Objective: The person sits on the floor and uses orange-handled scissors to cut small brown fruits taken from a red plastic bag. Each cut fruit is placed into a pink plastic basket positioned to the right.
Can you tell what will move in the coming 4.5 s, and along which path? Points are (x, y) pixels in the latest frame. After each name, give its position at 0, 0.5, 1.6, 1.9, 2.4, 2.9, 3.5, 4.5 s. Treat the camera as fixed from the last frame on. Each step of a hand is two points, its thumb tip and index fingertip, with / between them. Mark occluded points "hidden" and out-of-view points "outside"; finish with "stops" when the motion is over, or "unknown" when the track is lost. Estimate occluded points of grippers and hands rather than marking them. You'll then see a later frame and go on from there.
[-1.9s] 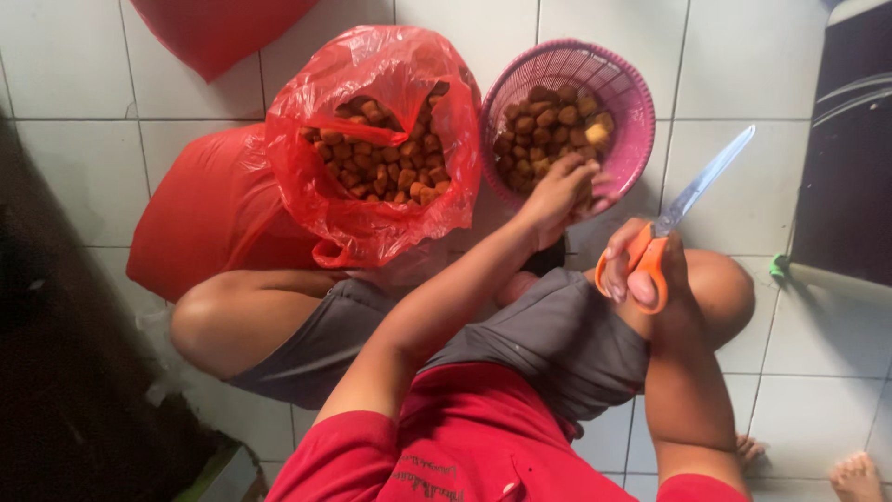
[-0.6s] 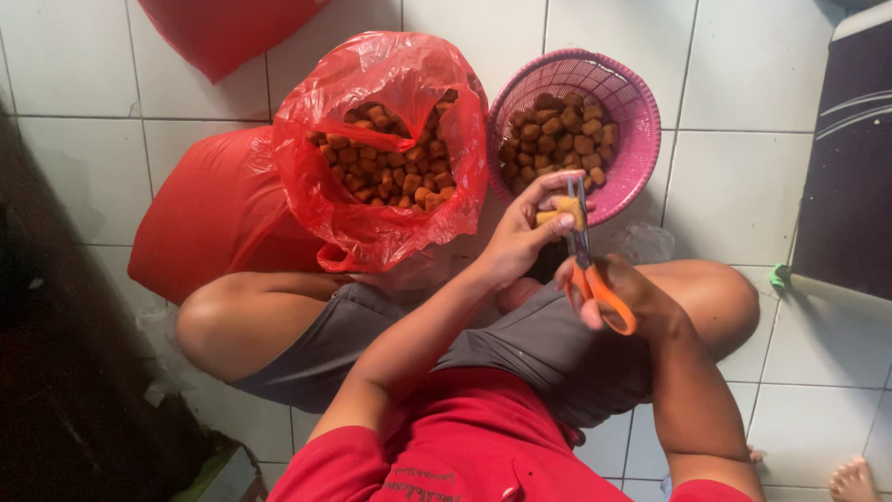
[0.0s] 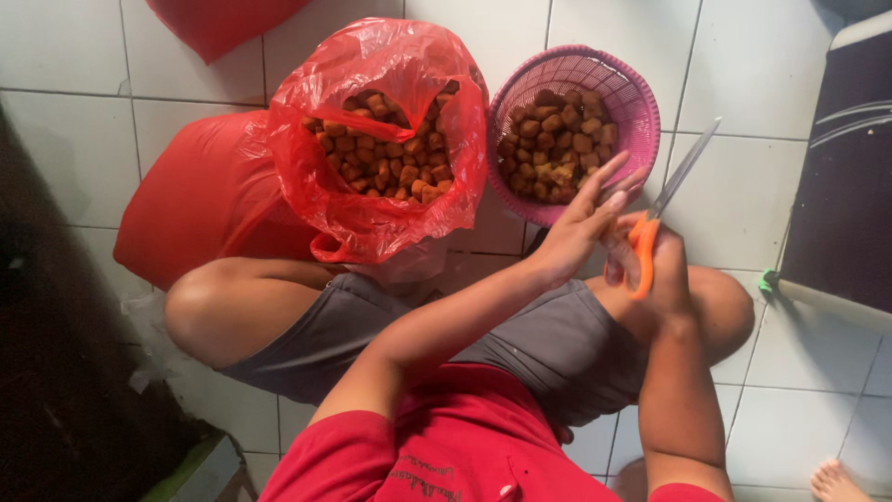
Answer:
orange-handled scissors: (652, 216) (580, 272) (755, 206) (724, 143) (658, 158) (593, 249) (592, 263) (699, 205)
small brown fruit: (545, 185) (544, 154) (572, 169) hidden hidden hidden hidden hidden
small brown fruit: hidden hidden hidden hidden hidden (515, 119) (569, 218) (568, 165)
left hand: (619, 201)/(620, 161) (535, 161)/(547, 147) (513, 155)/(512, 143) (449, 193)/(436, 167) (440, 169)/(420, 162) (504, 129)/(522, 100) (564, 224)/(571, 175) (461, 137)/(457, 130)
right hand: (610, 235)/(616, 233) (595, 317)/(547, 290) (711, 235)/(697, 218) (672, 206)/(670, 182) (617, 204)/(634, 171) (630, 321)/(553, 259) (625, 340)/(551, 282) (662, 266)/(647, 220)

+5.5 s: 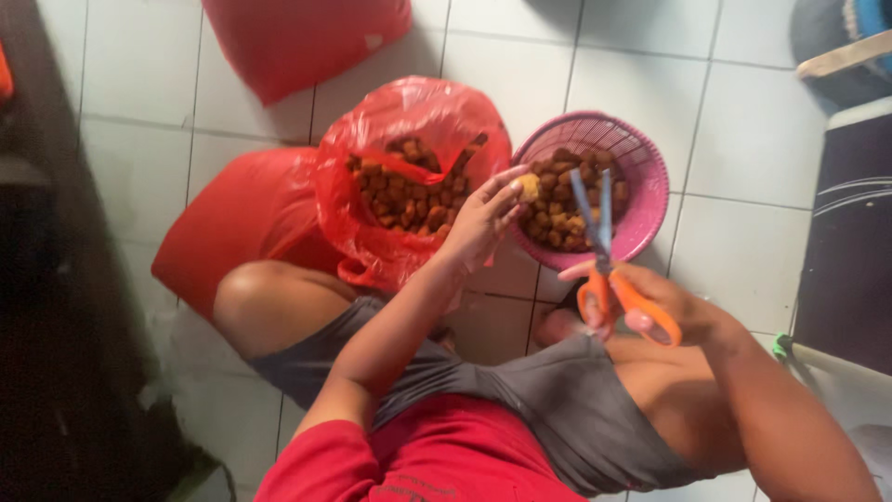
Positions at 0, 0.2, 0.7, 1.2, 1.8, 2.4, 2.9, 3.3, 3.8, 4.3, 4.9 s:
orange-handled scissors: (604, 265) (600, 277) (614, 283) (700, 248) (676, 250) (590, 293) (593, 284) (659, 240) (674, 237) (635, 248) (589, 290)
small brown fruit: (527, 187) (547, 160) (591, 241) hidden hidden hidden hidden hidden hidden hidden hidden
small brown fruit: hidden hidden hidden hidden hidden (546, 206) (565, 234) (549, 200) hidden hidden hidden
small brown fruit: hidden hidden hidden hidden hidden hidden hidden hidden hidden (469, 199) (541, 200)
left hand: (511, 188)/(523, 172) (530, 170)/(542, 143) (584, 254)/(594, 185) (589, 202)/(584, 179) (458, 197)/(451, 191) (534, 207)/(547, 194) (551, 228)/(562, 233) (554, 198)/(559, 198) (456, 203)/(444, 195) (473, 202)/(467, 189) (518, 199)/(549, 184)
right hand: (633, 317)/(572, 280) (644, 334)/(563, 293) (630, 345)/(590, 305) (689, 318)/(655, 265) (654, 311)/(630, 266) (634, 337)/(561, 313) (601, 339)/(569, 302) (640, 302)/(622, 259) (663, 294)/(643, 257) (627, 304)/(607, 266) (623, 344)/(558, 310)

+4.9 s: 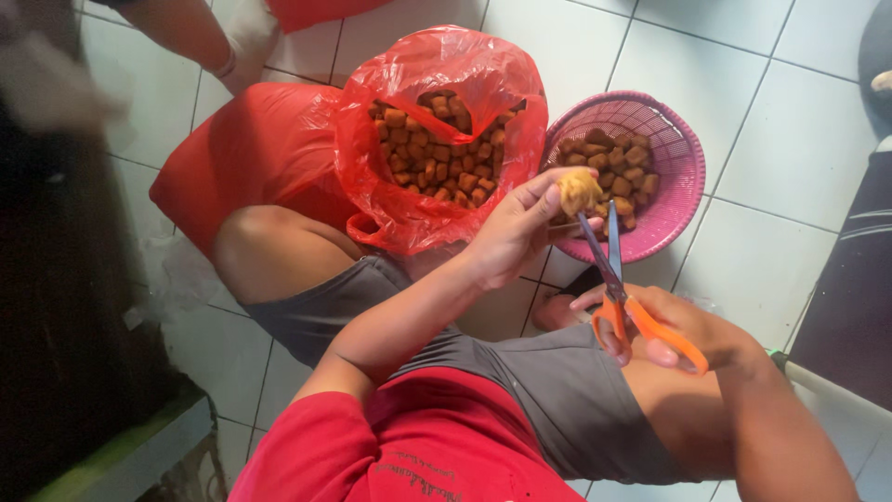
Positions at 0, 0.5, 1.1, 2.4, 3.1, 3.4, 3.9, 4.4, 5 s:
orange-handled scissors: (615, 290) (636, 272) (655, 262) (628, 254) (607, 296) (618, 300) (636, 263) (634, 272) (633, 278)
small brown fruit: (577, 191) (594, 225) (621, 211) hidden hidden hidden hidden hidden hidden
small brown fruit: hidden hidden hidden hidden (549, 177) (596, 259) (634, 210) hidden hidden
small brown fruit: hidden hidden hidden hidden hidden (557, 253) (598, 219) (598, 154) (600, 168)
left hand: (555, 187)/(588, 175) (572, 223)/(585, 217) (494, 164)/(492, 159) (464, 219)/(466, 203) (538, 179)/(552, 179) (589, 259)/(589, 256) (623, 217)/(627, 206) (583, 163)/(599, 148) (594, 173)/(604, 158)
right hand: (649, 351)/(576, 307) (627, 319)/(608, 288) (638, 316)/(621, 274) (624, 285)/(603, 270) (649, 354)/(574, 312) (635, 355)/(579, 319) (621, 318)/(606, 279) (664, 338)/(592, 285) (673, 345)/(591, 292)

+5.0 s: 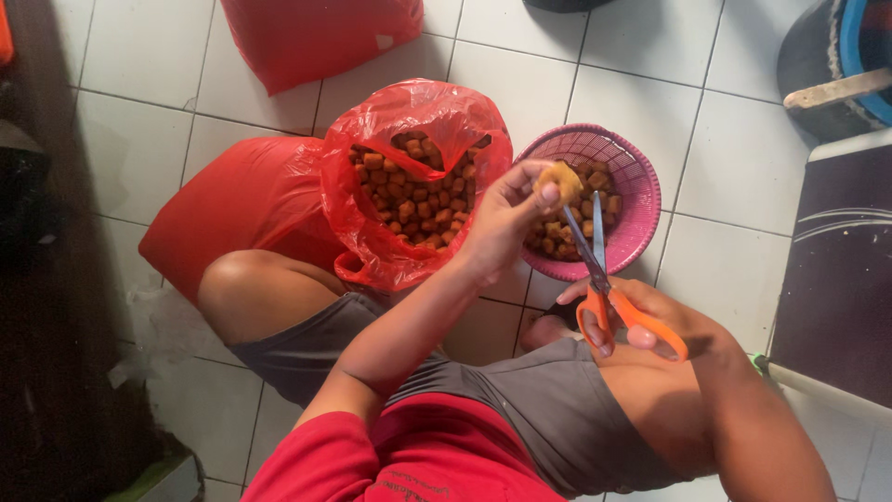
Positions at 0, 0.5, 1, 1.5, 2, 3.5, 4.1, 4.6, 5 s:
orange-handled scissors: (599, 280) (605, 279) (761, 207) (761, 186) (634, 217) (566, 247) (571, 287) (614, 273) (631, 246)
small brown fruit: (559, 184) (586, 224) (642, 166) hidden hidden hidden hidden hidden hidden
small brown fruit: hidden hidden hidden hidden hidden (481, 204) (514, 185) (561, 231) hidden
small brown fruit: hidden hidden hidden hidden hidden hidden (499, 225) (543, 261) (598, 253)
left hand: (554, 189)/(562, 175) (583, 234)/(581, 219) (633, 208)/(620, 161) (438, 213)/(426, 203) (450, 253)/(441, 242) (493, 200)/(493, 206) (502, 172)/(546, 191) (556, 233)/(566, 245) (611, 224)/(625, 222)
right hand: (638, 335)/(565, 299) (609, 322)/(572, 297) (765, 259)/(695, 215) (797, 242)/(708, 210) (629, 243)/(603, 234) (548, 284)/(555, 270) (616, 337)/(545, 318) (611, 332)/(588, 302) (607, 287)/(607, 266)

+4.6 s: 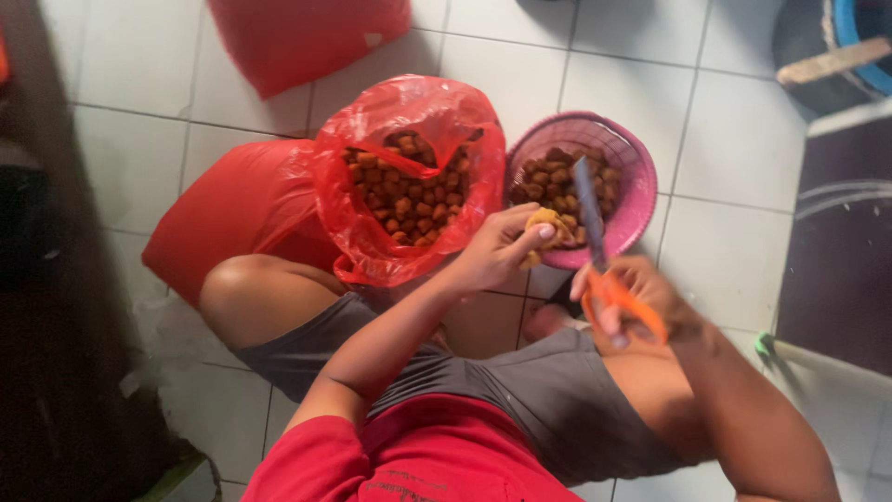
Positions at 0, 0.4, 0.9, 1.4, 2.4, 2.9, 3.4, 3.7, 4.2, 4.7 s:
orange-handled scissors: (601, 265) (616, 238) (591, 256) (579, 282) (636, 240) (585, 276) (584, 265) (653, 228) (623, 235) (499, 278)
small brown fruit: (531, 257) (588, 246) (540, 173) (533, 174) (591, 199) hidden hidden hidden hidden hidden
small brown fruit: hidden hidden hidden hidden (581, 228) (534, 163) (560, 211) hidden hidden hidden
left hand: (543, 228)/(554, 240) (599, 217)/(613, 214) (531, 150)/(564, 160) (504, 160)/(541, 161) (583, 212)/(596, 221) (522, 156)/(553, 150) (548, 203)/(573, 189) (557, 191)/(550, 182) (430, 209)/(414, 196) (450, 218)/(436, 207)
right hand: (600, 324)/(577, 295) (595, 279)/(594, 259) (619, 308)/(561, 281) (619, 333)/(548, 310) (620, 292)/(606, 256) (618, 326)/(550, 295) (600, 311)/(563, 286) (636, 277)/(624, 255) (618, 244)/(590, 249) (497, 310)/(480, 294)

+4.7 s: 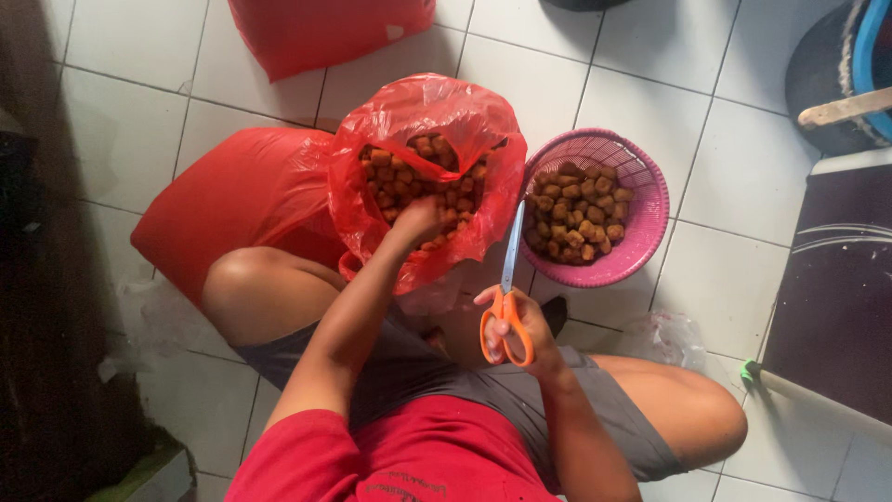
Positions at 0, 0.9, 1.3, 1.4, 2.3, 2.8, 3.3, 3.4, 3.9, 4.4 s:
orange-handled scissors: (505, 287) (512, 316) (516, 317) (524, 316) (571, 312) (539, 297) (498, 291) (491, 296) (513, 302) (549, 288)
small brown fruit: hidden (514, 204) (522, 220) (535, 248) hidden hidden hidden hidden hidden hidden
small brown fruit: hidden hidden hidden hidden hidden hidden (452, 196) (468, 192) (519, 259) (533, 193)
left hand: (452, 215)/(438, 202) (503, 204)/(511, 189) (515, 225)/(522, 206) (530, 253)/(536, 226) (530, 204)/(527, 193) (448, 232)/(441, 216) (453, 203)/(451, 186) (467, 203)/(469, 186) (519, 260)/(526, 232) (535, 205)/(533, 186)
right hand: (500, 322)/(483, 301) (536, 371)/(473, 328) (543, 370)/(479, 328) (555, 373)/(484, 328) (570, 356)/(536, 320) (548, 348)/(513, 311) (518, 336)/(473, 308) (521, 339)/(464, 312) (532, 334)/(481, 317) (543, 335)/(521, 302)

